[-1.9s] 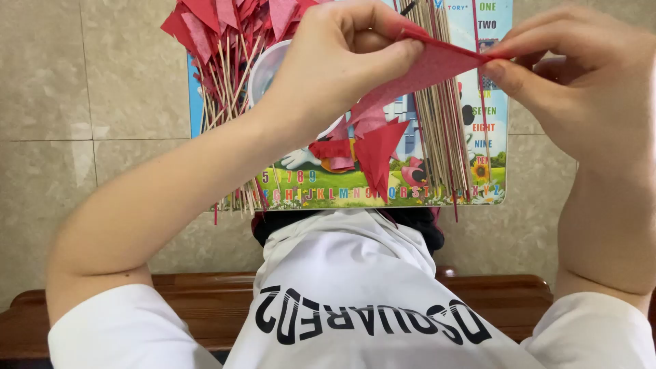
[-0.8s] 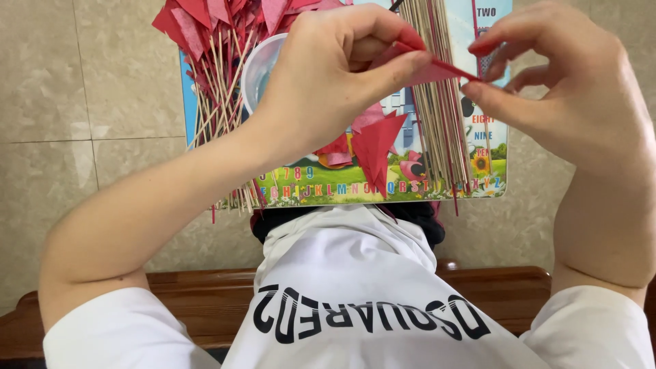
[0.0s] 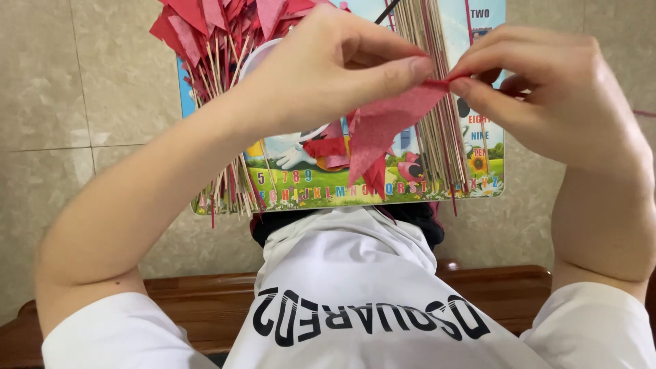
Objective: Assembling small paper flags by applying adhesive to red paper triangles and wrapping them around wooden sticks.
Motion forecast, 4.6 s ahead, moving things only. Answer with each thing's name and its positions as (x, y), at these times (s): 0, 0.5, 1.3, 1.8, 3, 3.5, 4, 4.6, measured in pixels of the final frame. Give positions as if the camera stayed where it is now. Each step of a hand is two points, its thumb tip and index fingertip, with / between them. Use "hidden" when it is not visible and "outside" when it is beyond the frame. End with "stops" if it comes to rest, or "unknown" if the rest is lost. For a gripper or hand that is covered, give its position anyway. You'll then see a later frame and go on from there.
red paper flag on a stick: (415, 100) (416, 92) (407, 67) (403, 68) (406, 69) (409, 53) (420, 42) (437, 34)
left hand: (415, 77)/(424, 74) (415, 99)/(411, 78) (384, 76)/(394, 56) (400, 76)/(395, 61) (410, 78)/(398, 64) (409, 64)/(401, 46) (385, 47)/(397, 30) (374, 57)/(418, 25)
right hand: (458, 86)/(457, 69) (441, 92)/(442, 83) (424, 77)/(434, 60) (427, 77)/(429, 56) (424, 79)/(432, 61) (430, 65)/(434, 49) (446, 49)/(448, 30) (483, 38)/(479, 23)

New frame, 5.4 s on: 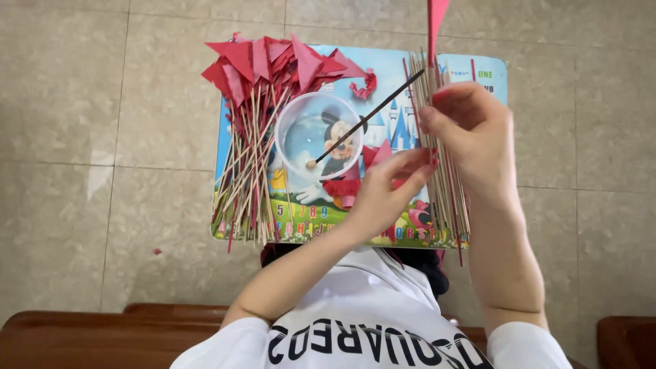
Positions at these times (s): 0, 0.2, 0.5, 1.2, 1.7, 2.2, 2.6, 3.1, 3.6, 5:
red paper flag on a stick: (433, 41) (424, 51) (297, 42) (246, 93) (237, 105) (237, 109) hidden hidden hidden hidden
thin red wooden stick: hidden hidden hidden hidden hidden hidden (452, 141) (465, 153) (390, 143) (301, 148)
dark-handled glue brush: (369, 116) (369, 116) (369, 116) (369, 116) (369, 116) (369, 116) (369, 116) (369, 116) (369, 116) (378, 168)
left hand: (428, 171)/(430, 154) (406, 167)/(411, 154) (303, 156)/(306, 142) (241, 140)/(241, 130) (231, 148)/(231, 141) (239, 148)/(236, 144) (277, 171)/(280, 160) (366, 197)/(369, 181) (391, 173)/(393, 158) (298, 163)/(294, 159)
right hand: (427, 112)/(435, 100) (410, 111)/(420, 98) (421, 129)/(424, 103) (448, 162)/(444, 152) (447, 162)/(441, 153) (449, 161)/(443, 154) (446, 157)/(460, 151) (469, 157)/(470, 157) (408, 175)/(408, 169) (401, 182)/(392, 169)

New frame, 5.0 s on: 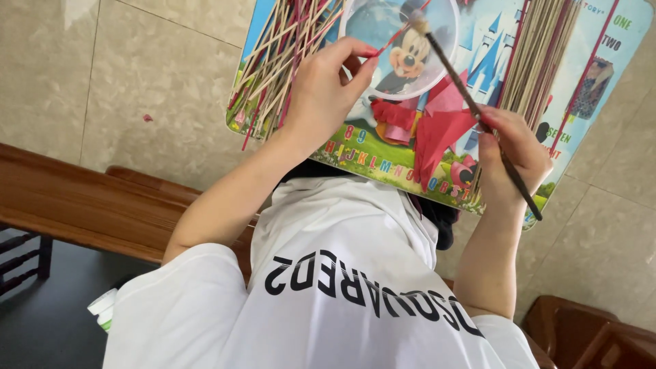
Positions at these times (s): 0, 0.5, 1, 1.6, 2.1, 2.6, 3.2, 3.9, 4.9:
thin red wooden stick: (387, 45) (385, 51) (383, 57) (378, 62) (382, 52) (379, 52) (380, 49) stops
dark-handled glue brush: (476, 113) (487, 111) (462, 134) (503, 113) (467, 133) (512, 99) (494, 110) (473, 120) (469, 123)
right hand: (483, 136)/(485, 118) (493, 130)/(496, 114) (471, 141)/(474, 130) (516, 120)/(513, 108) (477, 142)/(470, 133) (516, 113)/(514, 104) (493, 136)/(494, 120) (467, 142)/(468, 131) (478, 139)/(478, 132)

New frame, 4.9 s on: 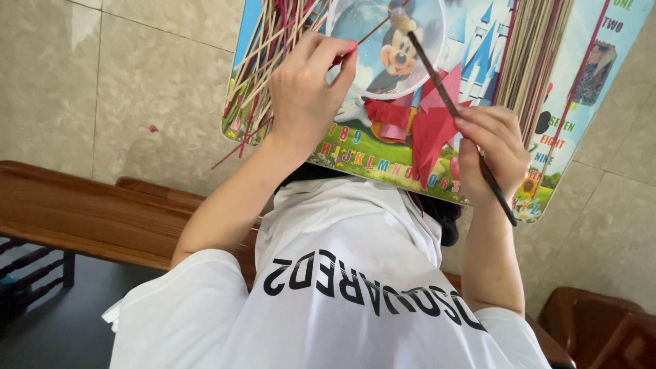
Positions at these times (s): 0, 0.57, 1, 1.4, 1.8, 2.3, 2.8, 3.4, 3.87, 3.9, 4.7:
thin red wooden stick: (359, 43) (355, 44) (459, 49) (611, 138) (584, 139) (562, 125) (621, 147) (451, 170) (548, 121) stops
dark-handled glue brush: (456, 115) (492, 99) (467, 62) (444, 26) stops
red paper triangle: (432, 133) (432, 133) (432, 133) (432, 133) (432, 141) (439, 148) (468, 154) (525, 133) (552, 82) (552, 80) (570, 93)
left hand: (353, 57)/(351, 48) (350, 54)/(346, 45) (461, 76)/(452, 63) (480, 138)/(482, 117) (448, 126)/(452, 115) (471, 144)/(482, 116) (491, 146)/(484, 149) (506, 129)/(506, 127) (544, 77)/(546, 56) (545, 76)/(548, 58) (565, 88)/(566, 74)
right hand: (468, 131)/(467, 123) (496, 93)/(493, 77) (487, 107)/(480, 89) (578, 160)/(566, 154) (561, 169)/(551, 162) (537, 165)/(530, 156) (535, 165)/(547, 168) (491, 180)/(504, 171) (522, 180)/(511, 172) (521, 180)/(511, 173) (515, 176)/(506, 170)

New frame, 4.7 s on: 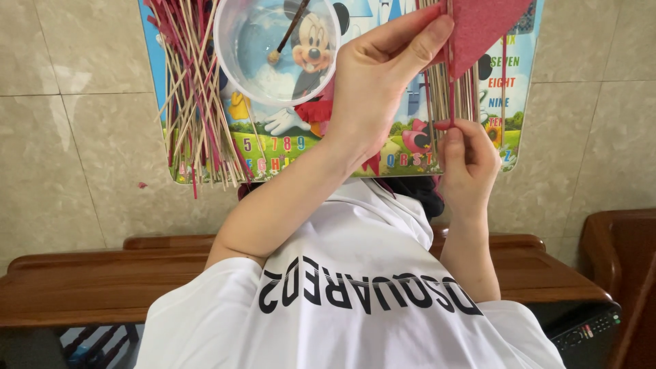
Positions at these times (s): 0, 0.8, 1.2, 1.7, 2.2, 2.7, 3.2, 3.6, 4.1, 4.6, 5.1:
thin red wooden stick: (452, 72) (450, 74) (448, 76) (444, 77) (443, 78) (438, 78) (451, 66) (447, 70) (444, 74) (443, 71) (452, 73)
red paper triangle: (480, 26) (481, 26) (478, 26) (475, 27) (474, 29) (469, 29) (487, 34) (486, 34) (476, 34) (461, 29) (479, 30)
left hand: (437, 36)/(442, 18) (441, 40)/(441, 16) (442, 38)/(441, 14) (440, 38)/(438, 16) (432, 27)/(438, 12) (428, 27)/(435, 13) (443, 44)/(445, 24) (433, 34)/(433, 21) (420, 26)/(423, 15) (410, 15)/(413, 10) (422, 28)/(432, 19)
right hand: (453, 130)/(444, 126) (450, 130)/(441, 127) (448, 131)/(442, 126) (445, 128)/(437, 125) (443, 129)/(433, 126) (439, 128)/(429, 120) (452, 80)/(461, 73) (450, 84)/(460, 74) (444, 93)/(457, 83) (448, 91)/(455, 82) (454, 95)/(456, 93)

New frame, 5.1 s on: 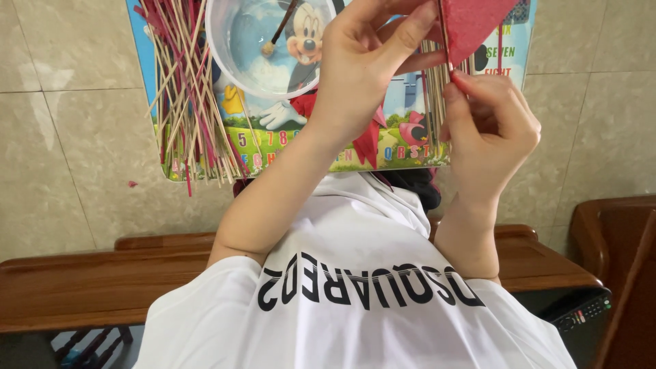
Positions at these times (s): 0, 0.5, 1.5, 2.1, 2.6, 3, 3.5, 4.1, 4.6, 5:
thin red wooden stick: (450, 64) (443, 72) (450, 73) (457, 67) (461, 65) (465, 61) (460, 65) (450, 68) (449, 70) (453, 73)
red paper triangle: (474, 21) (471, 22) (485, 23) (483, 23) (488, 25) (492, 28) (484, 29) (469, 28) (480, 27) (485, 26)
left hand: (421, 17)/(430, 8) (418, 20)/(428, 6) (420, 21)/(428, 6) (420, 24)/(429, 13) (431, 40)/(432, 21) (448, 54)/(455, 33) (451, 60)/(452, 40) (421, 25)/(427, 18) (423, 30)/(432, 13) (425, 37)/(434, 17)
right hand: (451, 87)/(454, 85) (446, 98)/(451, 96) (449, 91)/(470, 75) (448, 67)/(475, 76) (457, 65)/(477, 80) (463, 66)/(484, 79) (458, 65)/(476, 74) (447, 74)/(467, 82) (448, 75)/(460, 87) (456, 82)/(459, 88)

